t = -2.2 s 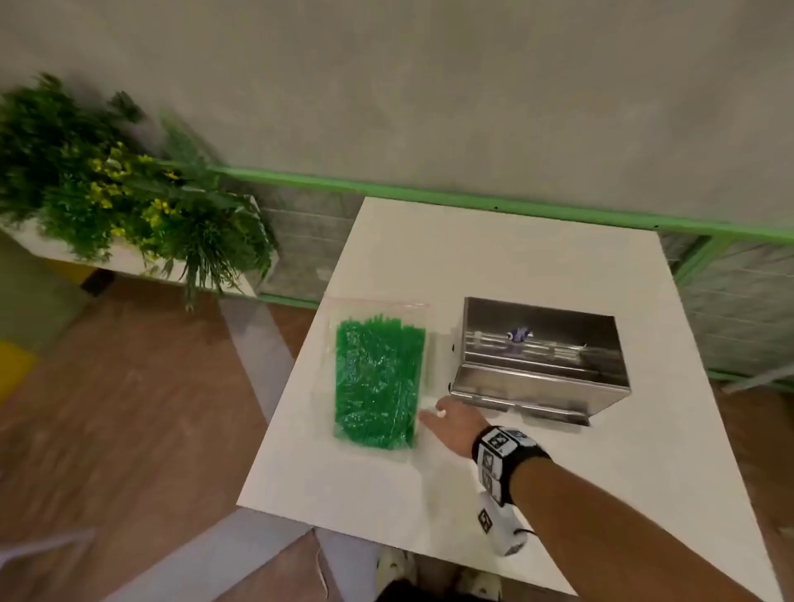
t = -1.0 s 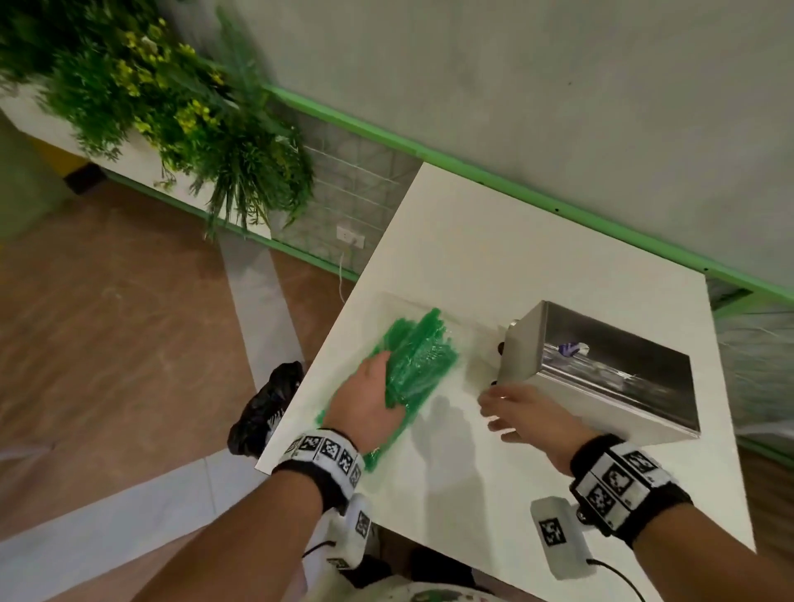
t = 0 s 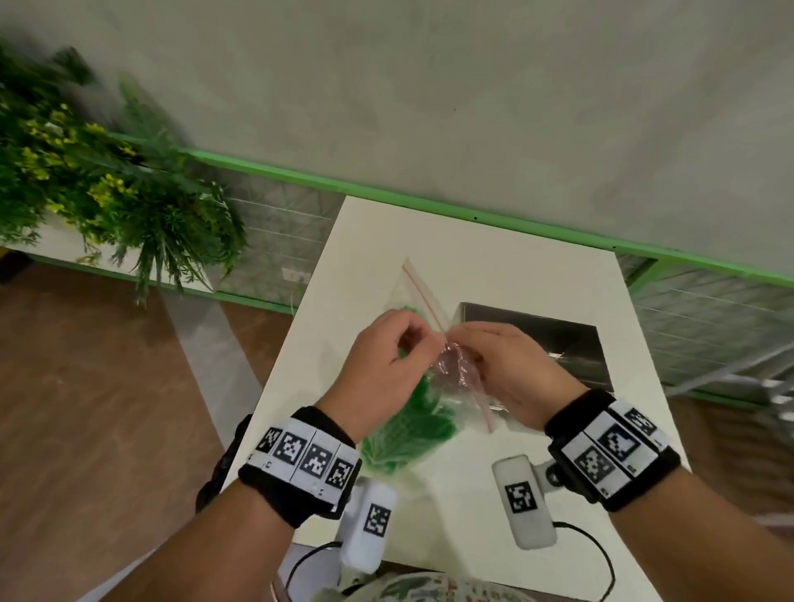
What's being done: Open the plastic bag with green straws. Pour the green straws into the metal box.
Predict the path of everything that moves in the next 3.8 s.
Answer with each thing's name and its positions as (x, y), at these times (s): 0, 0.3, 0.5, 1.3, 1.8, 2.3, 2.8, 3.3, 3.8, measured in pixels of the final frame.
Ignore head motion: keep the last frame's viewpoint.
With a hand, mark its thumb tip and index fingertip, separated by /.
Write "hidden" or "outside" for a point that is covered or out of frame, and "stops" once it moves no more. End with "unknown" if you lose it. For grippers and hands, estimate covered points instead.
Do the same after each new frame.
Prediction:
clear plastic zip bag: (428, 385) (427, 387) (426, 396) (418, 418) (417, 409) (426, 391) (410, 377) (458, 399) (448, 428)
bunch of green straws: (409, 420) (406, 418) (408, 417) (407, 438) (412, 420) (417, 408) (417, 402) (445, 405) (446, 428)
left hand: (438, 335)/(432, 346) (449, 361)/(440, 366) (469, 374)/(438, 376) (442, 377)/(424, 392) (382, 346)/(369, 362) (423, 370)/(386, 319) (385, 419)/(397, 399) (460, 481)/(449, 388) (435, 428)/(455, 435)
right hand: (449, 334)/(435, 355) (452, 349)/(433, 368) (445, 369)/(450, 378) (446, 367)/(450, 393) (501, 383)/(518, 399) (508, 378)/(500, 362) (488, 407)/(491, 342) unknown

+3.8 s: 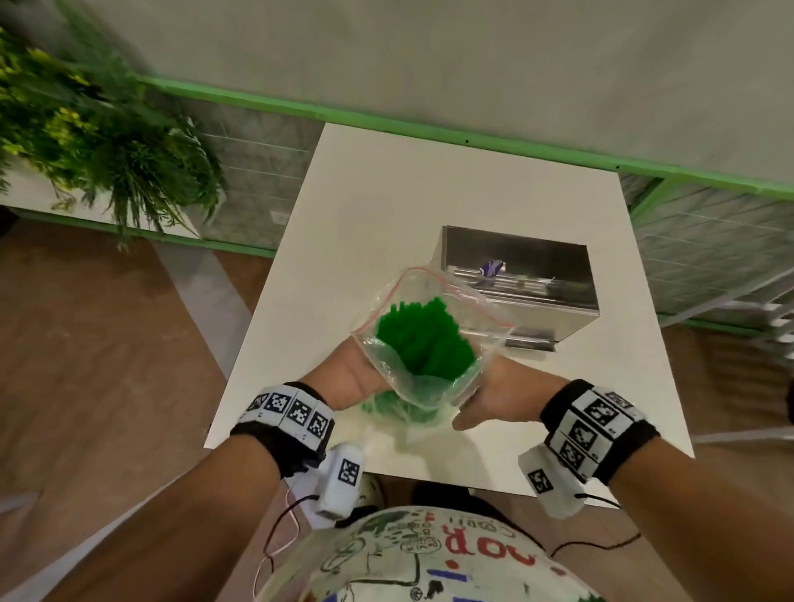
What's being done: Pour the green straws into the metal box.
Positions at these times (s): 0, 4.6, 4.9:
clear plastic zip bag: (424, 348) (427, 382) (428, 381)
left hand: (411, 348)/(429, 353) (439, 379)/(418, 346) (429, 378)/(416, 352)
right hand: (449, 427)/(426, 362) (441, 397)/(428, 378) (456, 383)/(439, 340)

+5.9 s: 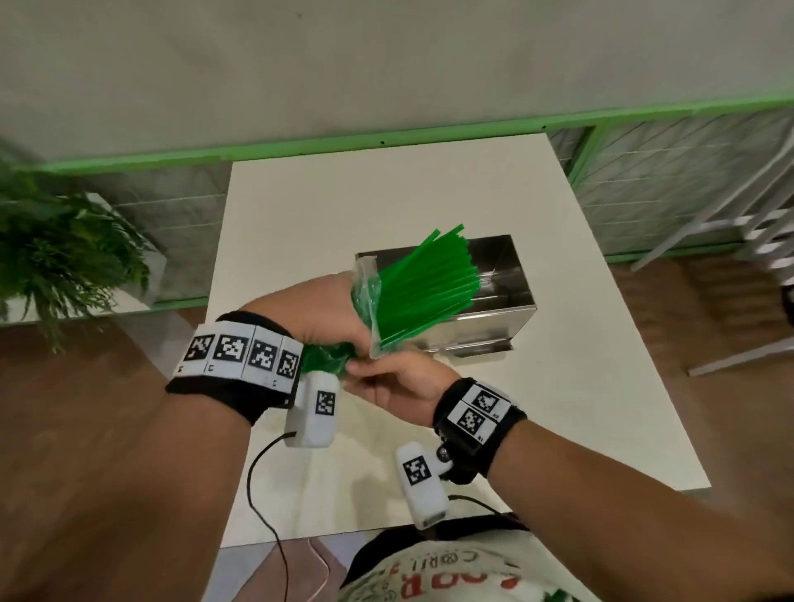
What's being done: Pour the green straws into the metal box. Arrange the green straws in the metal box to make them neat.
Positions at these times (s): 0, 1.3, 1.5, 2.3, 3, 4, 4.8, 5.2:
clear plastic zip bag: (357, 323) (441, 280) (438, 280) (404, 254) (385, 235) (238, 353) (257, 343) (257, 343)
bunch of green straws: (409, 295) (455, 281) (453, 282) (433, 270) (427, 270) (399, 282) (399, 282) (402, 276)
left hand: (371, 361)/(385, 334) (441, 289)/(416, 273) (439, 285)/(412, 273) (423, 248)/(398, 229) (413, 228)/(385, 202) (256, 304)/(230, 301) (333, 247)/(306, 262) (385, 277)/(353, 284)
right hand: (346, 374)/(336, 355) (423, 295)/(390, 283) (422, 289)/(383, 280) (402, 259)/(355, 266) (379, 247)/(324, 276) (333, 364)/(328, 380) (466, 324)/(468, 306) (448, 321)/(457, 268)

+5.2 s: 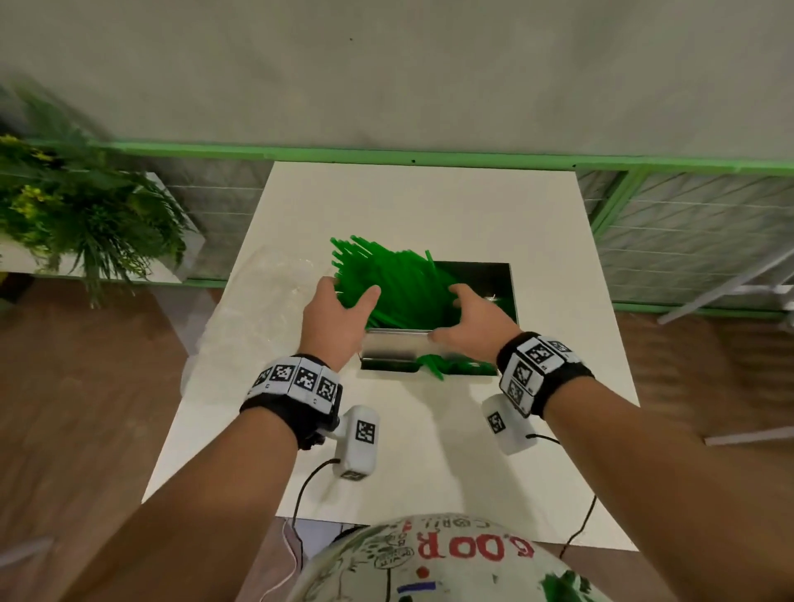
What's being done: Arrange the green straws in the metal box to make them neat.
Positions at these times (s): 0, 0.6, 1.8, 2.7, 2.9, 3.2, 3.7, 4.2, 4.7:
bunch of green straws: (395, 285) (383, 287) (391, 284) (384, 286) (384, 286) (389, 288) (389, 282) (404, 287) (411, 288)
left hand: (376, 284)/(349, 286) (326, 278)/(324, 284) (359, 268)/(333, 284) (349, 349)/(352, 350) (393, 343)/(372, 336) (362, 323)/(339, 303) (415, 338)/(417, 298) (366, 287)/(381, 282) (385, 326)/(394, 293)
right hand: (431, 335)/(452, 287) (426, 344)/(441, 291) (412, 317)/(437, 282) (424, 323)/(421, 307) (415, 322)/(420, 293) (410, 336)/(420, 304) (418, 347)/(423, 321) (426, 338)/(430, 296) (430, 324)/(449, 283)

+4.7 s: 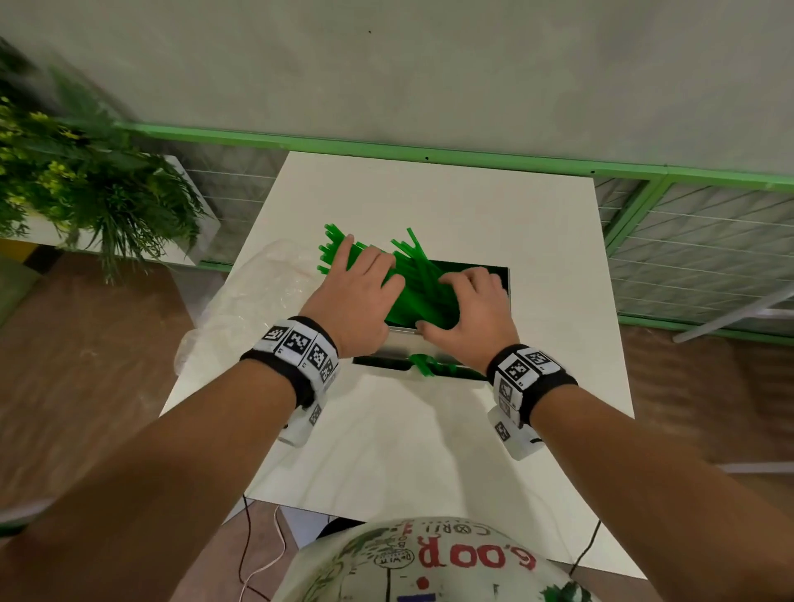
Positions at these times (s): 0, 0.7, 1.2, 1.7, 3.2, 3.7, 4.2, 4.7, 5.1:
bunch of green straws: (403, 285) (378, 279) (377, 274) (388, 281) (387, 292) (382, 290) (383, 293) (377, 289) (373, 282)
left hand: (374, 322)/(386, 289) (402, 350)/(431, 300) (401, 333)/(421, 277) (378, 288)/(379, 264) (369, 242)/(362, 226) (361, 244)/(362, 245) (380, 240)/(386, 244) (370, 249)/(377, 254) (343, 231)/(359, 235)
right hand: (420, 324)/(443, 283) (420, 317)/(441, 295) (410, 321)/(414, 302) (402, 295)/(395, 267) (420, 315)/(431, 270) (417, 318)/(421, 271) (416, 317)/(418, 268) (410, 314)/(409, 270) (400, 312)/(404, 261)

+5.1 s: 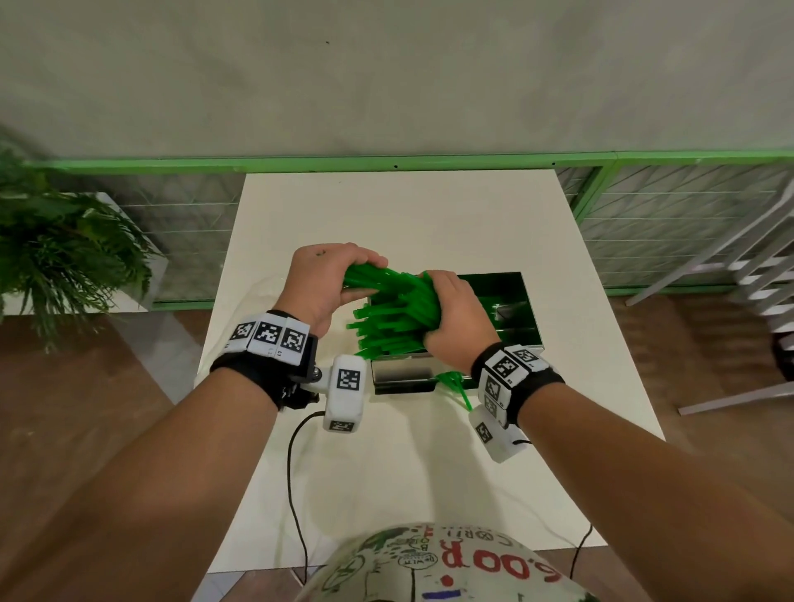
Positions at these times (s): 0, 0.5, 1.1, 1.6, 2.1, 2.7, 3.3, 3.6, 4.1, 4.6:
bunch of green straws: (399, 310) (402, 302) (402, 315) (401, 311) (404, 302) (413, 306) (409, 305) (416, 308) stops
left hand: (363, 262)/(383, 265) (359, 250)/(375, 250) (379, 277)/(380, 274) (392, 282)/(404, 274) (385, 260)/(391, 259) (402, 267)/(405, 272) (351, 237)/(378, 272) (382, 263)/(377, 269) (372, 275)/(363, 261) (382, 255)/(386, 285)
right hand: (430, 336)/(421, 282) (425, 322)/(422, 271) (429, 334)/(427, 281) (421, 328)/(417, 285) (428, 316)/(424, 276) (441, 324)/(437, 285) (452, 316)/(434, 284) (465, 316)/(442, 283) (468, 326)/(449, 288) (449, 310)/(446, 284)

